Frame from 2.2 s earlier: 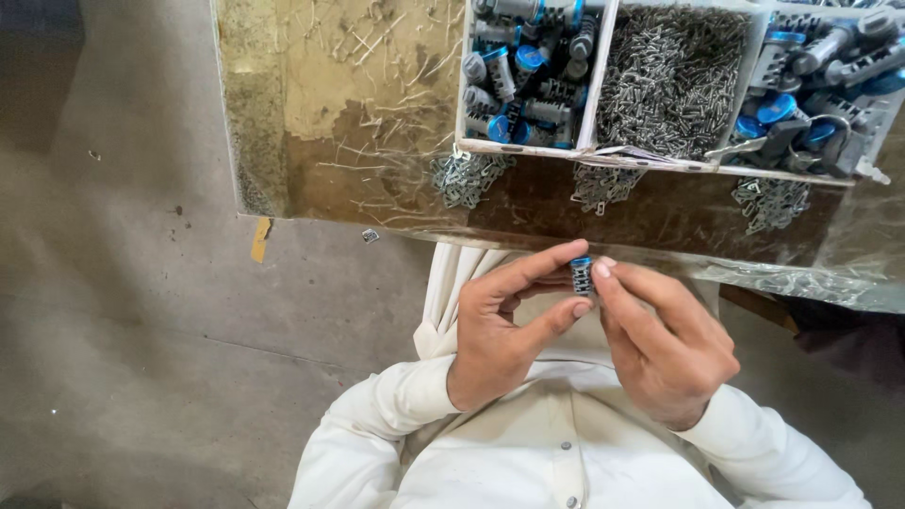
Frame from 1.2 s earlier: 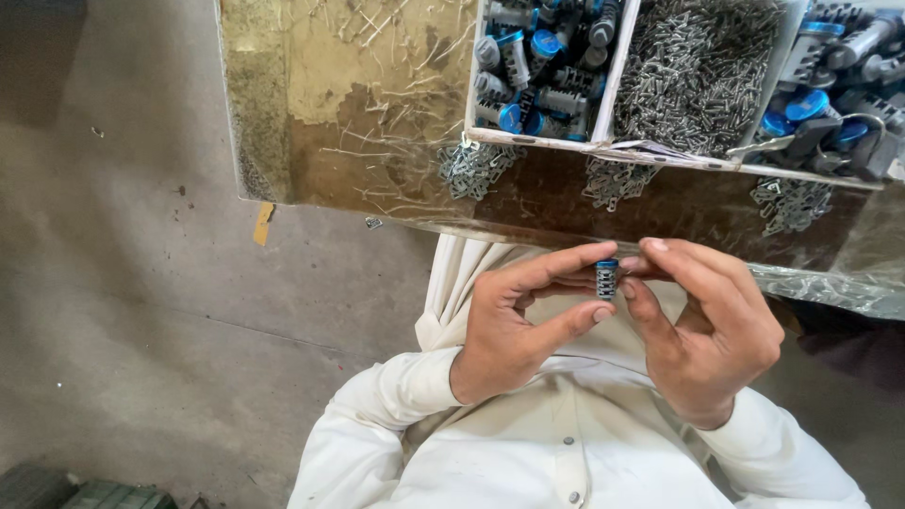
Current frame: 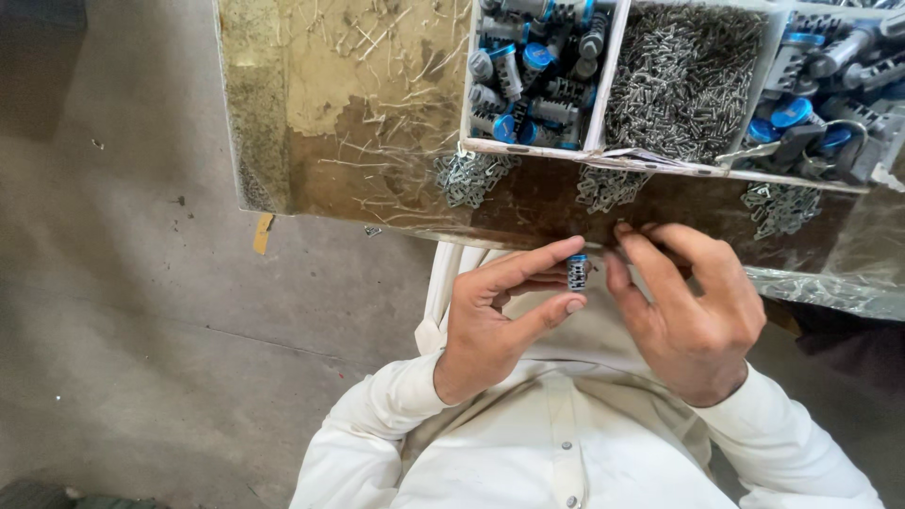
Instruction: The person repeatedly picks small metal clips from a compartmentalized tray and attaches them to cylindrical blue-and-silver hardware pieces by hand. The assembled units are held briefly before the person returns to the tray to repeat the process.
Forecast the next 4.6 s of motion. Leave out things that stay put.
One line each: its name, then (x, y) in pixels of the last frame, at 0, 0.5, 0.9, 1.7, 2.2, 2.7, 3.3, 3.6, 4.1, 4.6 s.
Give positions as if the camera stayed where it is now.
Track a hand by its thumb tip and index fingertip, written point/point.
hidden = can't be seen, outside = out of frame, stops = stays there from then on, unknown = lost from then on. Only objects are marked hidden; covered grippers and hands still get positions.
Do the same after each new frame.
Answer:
grey lock cylinder with blue cap: (577, 273) (602, 283) (607, 283) (614, 287) (627, 291) (637, 296) (629, 292) stops
small flat metal clip: hidden hidden hidden hidden (719, 242) (719, 242) (719, 242) (707, 260) (646, 289) hidden
left hand: (577, 306)/(576, 241) (598, 315)/(602, 251) (601, 316)/(610, 251) (609, 322)/(615, 257) (621, 325)/(630, 262) (629, 327)/(640, 264) (619, 323)/(634, 261) stops
right hand: (617, 256)/(628, 232) (628, 292)/(647, 274) (622, 296)/(635, 279) (732, 266)/(741, 242) (726, 273)/(743, 254) (656, 304)/(674, 291) (653, 308)/(660, 288) (710, 270)/(728, 254) (648, 295)/(665, 276) (639, 304)/(653, 286)

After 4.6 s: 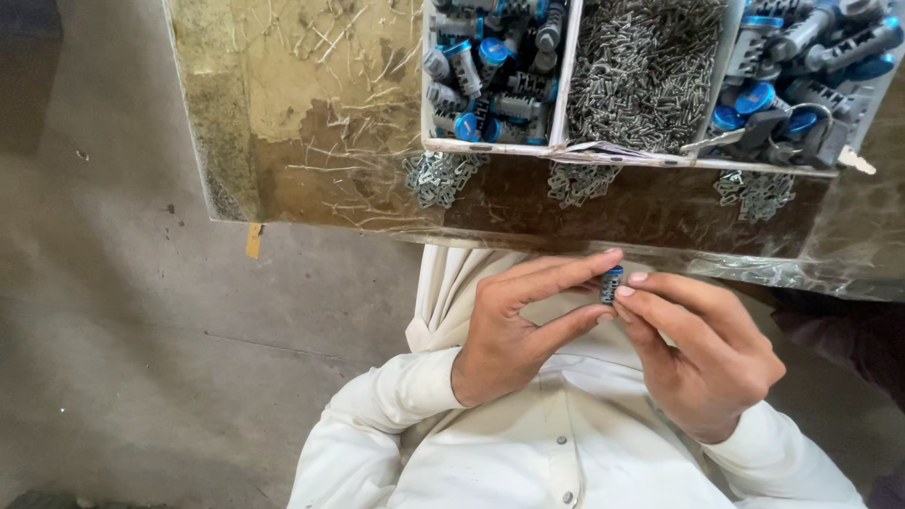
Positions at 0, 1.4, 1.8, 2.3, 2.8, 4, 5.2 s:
grey lock cylinder with blue cap: (611, 284) (591, 305) (595, 340) hidden hidden hidden hidden
grey lock cylinder with blue cap: (491, 57) (491, 57) (491, 57) (491, 57) (472, 31) (650, 10) (652, 15)
bunch of black-headed keys: (781, 139) (665, 304) (624, 349) hidden hidden hidden hidden
left hand: (603, 318)/(612, 252) (575, 302)/(581, 290) (569, 323)/(581, 314) (540, 508)/(589, 424) outside (632, 79)/outside (642, 102)/outside
right hand: (621, 298)/(634, 280) (676, 301)/(689, 290) (635, 342)/(639, 335) (703, 244)/(684, 209) (522, 80)/(513, 38) (680, 117)/(692, 74) (702, 87)/(729, 89)

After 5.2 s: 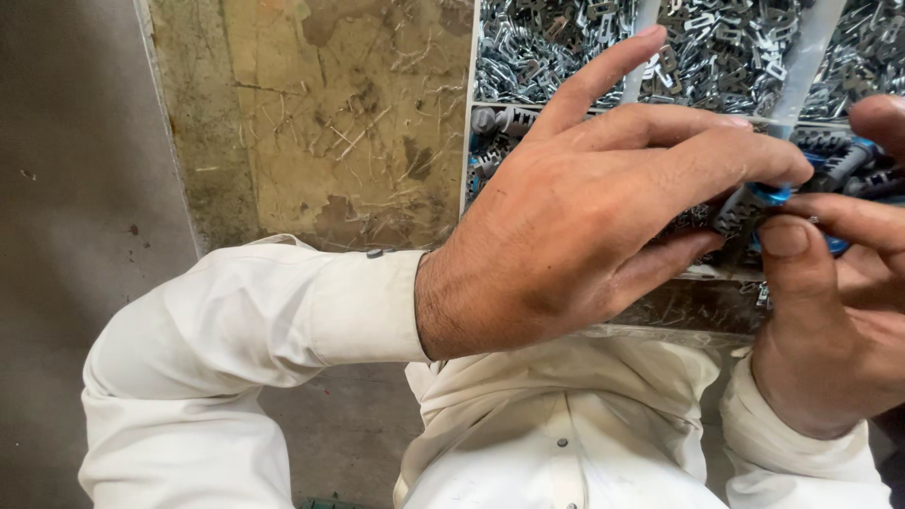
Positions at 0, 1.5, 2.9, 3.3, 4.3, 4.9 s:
grey lock cylinder with blue cap: (749, 206) (760, 205) (745, 219) (743, 217) (738, 221) (740, 228)
left hand: (707, 253)/(803, 166) (715, 243)/(810, 173) (718, 268)/(780, 169) (711, 263)/(784, 172) (704, 245)/(785, 175) (710, 249)/(789, 184)
right hand: (766, 228)/(786, 216) (738, 221)/(761, 217) (765, 242)/(786, 227) (764, 237)/(780, 223) (790, 244)/(779, 238) (787, 248)/(784, 250)

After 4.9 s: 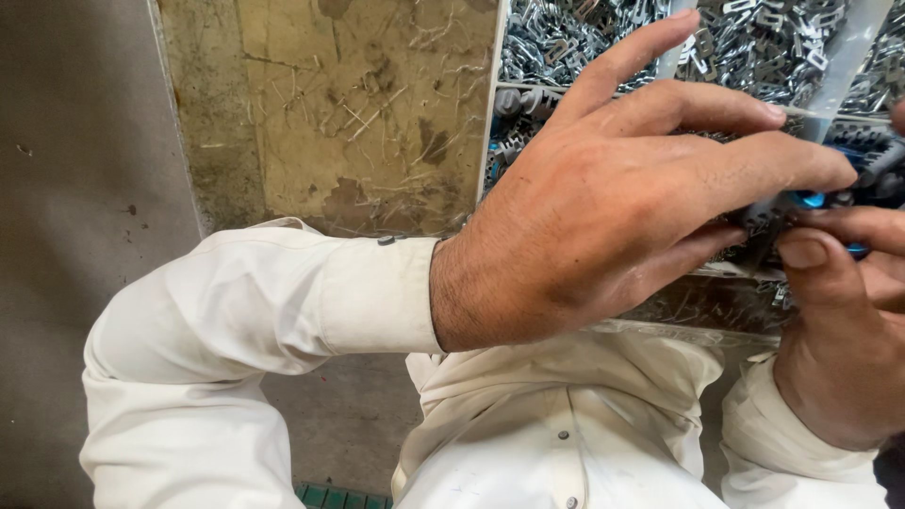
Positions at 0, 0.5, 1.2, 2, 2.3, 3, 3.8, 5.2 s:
grey lock cylinder with blue cap: (778, 213) (774, 217) (767, 217) (763, 267) (639, 473) (634, 403) (518, 323) (611, 361)
bunch of black-headed keys: hidden hidden hidden outside outside (842, 258) (849, 268) (849, 268)
left hand: (737, 238)/(833, 167) (736, 239)/(840, 180) (741, 269)/(816, 171) (725, 293)/(825, 271) (637, 495)/(644, 450) (630, 436)/(641, 374) (528, 357)/(515, 296) (602, 390)/(615, 333)
right hand: (807, 240)/(802, 243) (789, 232)/(789, 236) (805, 251)/(807, 249) outside outside (858, 282)/(890, 277) (577, 328)/(571, 305) (630, 364)/(646, 353)

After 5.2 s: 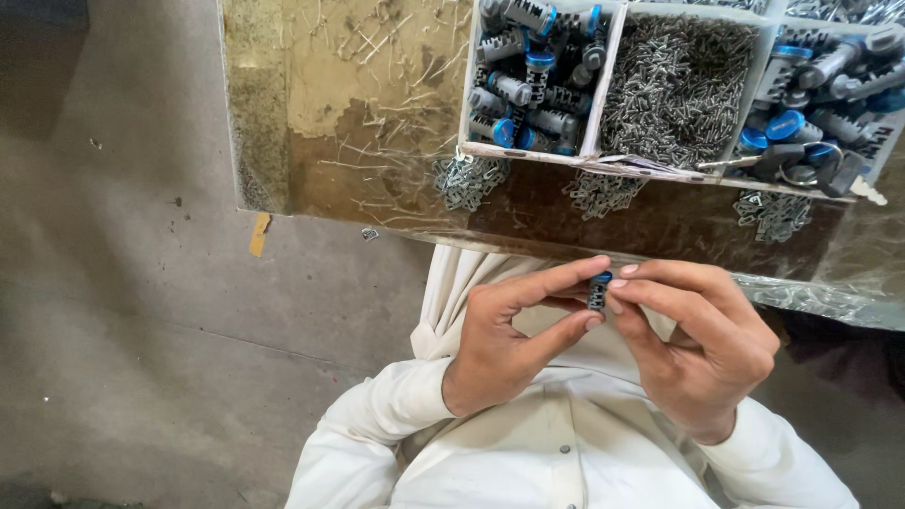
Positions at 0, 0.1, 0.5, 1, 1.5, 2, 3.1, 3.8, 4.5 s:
grey lock cylinder with blue cap: (598, 291) (600, 294) (610, 293) (619, 300) (627, 292) (616, 291) (476, 255) (577, 279) (579, 278)
left hand: (591, 322)/(599, 259) (592, 323)/(603, 260) (599, 322)/(611, 263) (616, 332)/(620, 272) (622, 327)/(626, 266) (612, 321)/(621, 262) (486, 282)/(472, 229) (572, 311)/(575, 249) (577, 312)/(579, 247)
right hand: (617, 296)/(630, 280) (615, 292)/(630, 276) (648, 297)/(649, 276) (737, 274)/(747, 252) (660, 304)/(669, 291) (629, 298)/(646, 285) (531, 252)/(508, 214) (601, 296)/(614, 280) (637, 254)/(637, 224)

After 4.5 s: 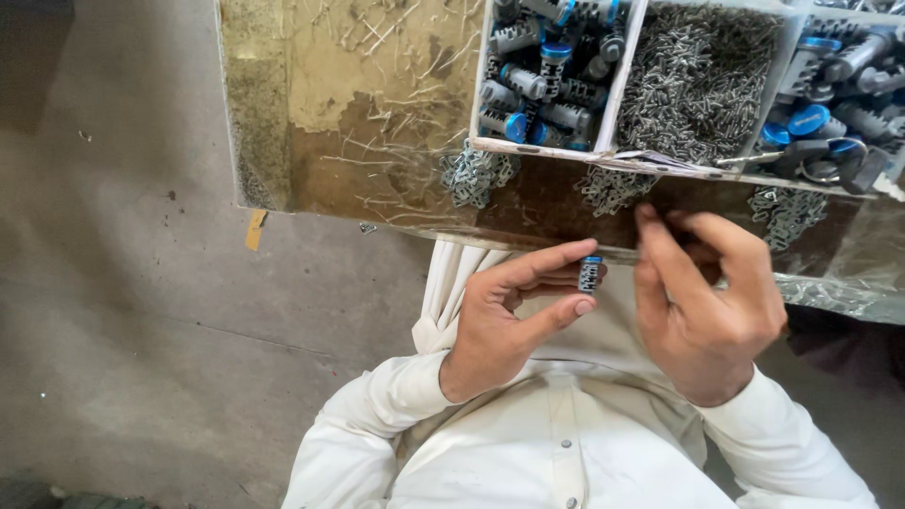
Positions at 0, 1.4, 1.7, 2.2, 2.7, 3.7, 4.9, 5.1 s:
grey lock cylinder with blue cap: (588, 274) (596, 280) (602, 281) (604, 286) (637, 293) (597, 278) (616, 283) (626, 290)
left hand: (586, 309)/(588, 243) (595, 313)/(597, 247) (597, 312)/(600, 249) (606, 320)/(606, 254) (632, 326)/(639, 263) (594, 312)/(595, 248) (609, 318)/(617, 252) (610, 317)/(622, 265)
right hand: (648, 250)/(649, 220) (622, 291)/(638, 272) (618, 289)/(626, 270) (752, 276)/(763, 251) (710, 281)/(730, 270) (637, 272)/(645, 245) (639, 299)/(648, 279) (643, 293)/(655, 266)

